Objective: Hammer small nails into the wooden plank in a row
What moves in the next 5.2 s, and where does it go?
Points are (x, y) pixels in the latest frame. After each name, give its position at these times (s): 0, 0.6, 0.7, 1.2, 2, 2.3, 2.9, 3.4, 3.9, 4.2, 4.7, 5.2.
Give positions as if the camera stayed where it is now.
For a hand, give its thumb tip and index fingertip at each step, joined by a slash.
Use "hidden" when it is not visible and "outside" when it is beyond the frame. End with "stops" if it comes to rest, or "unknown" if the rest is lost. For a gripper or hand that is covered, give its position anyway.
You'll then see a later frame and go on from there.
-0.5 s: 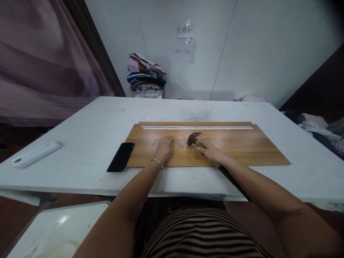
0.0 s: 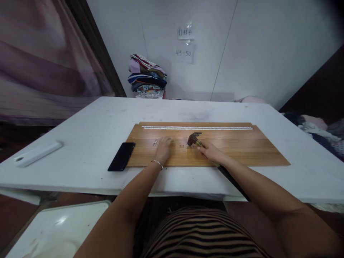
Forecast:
left hand: (168, 145)/(174, 142) (175, 146)/(174, 149) (175, 146)/(174, 149) (177, 145)/(174, 150) (177, 145)/(175, 146) (176, 145)/(178, 143) stops

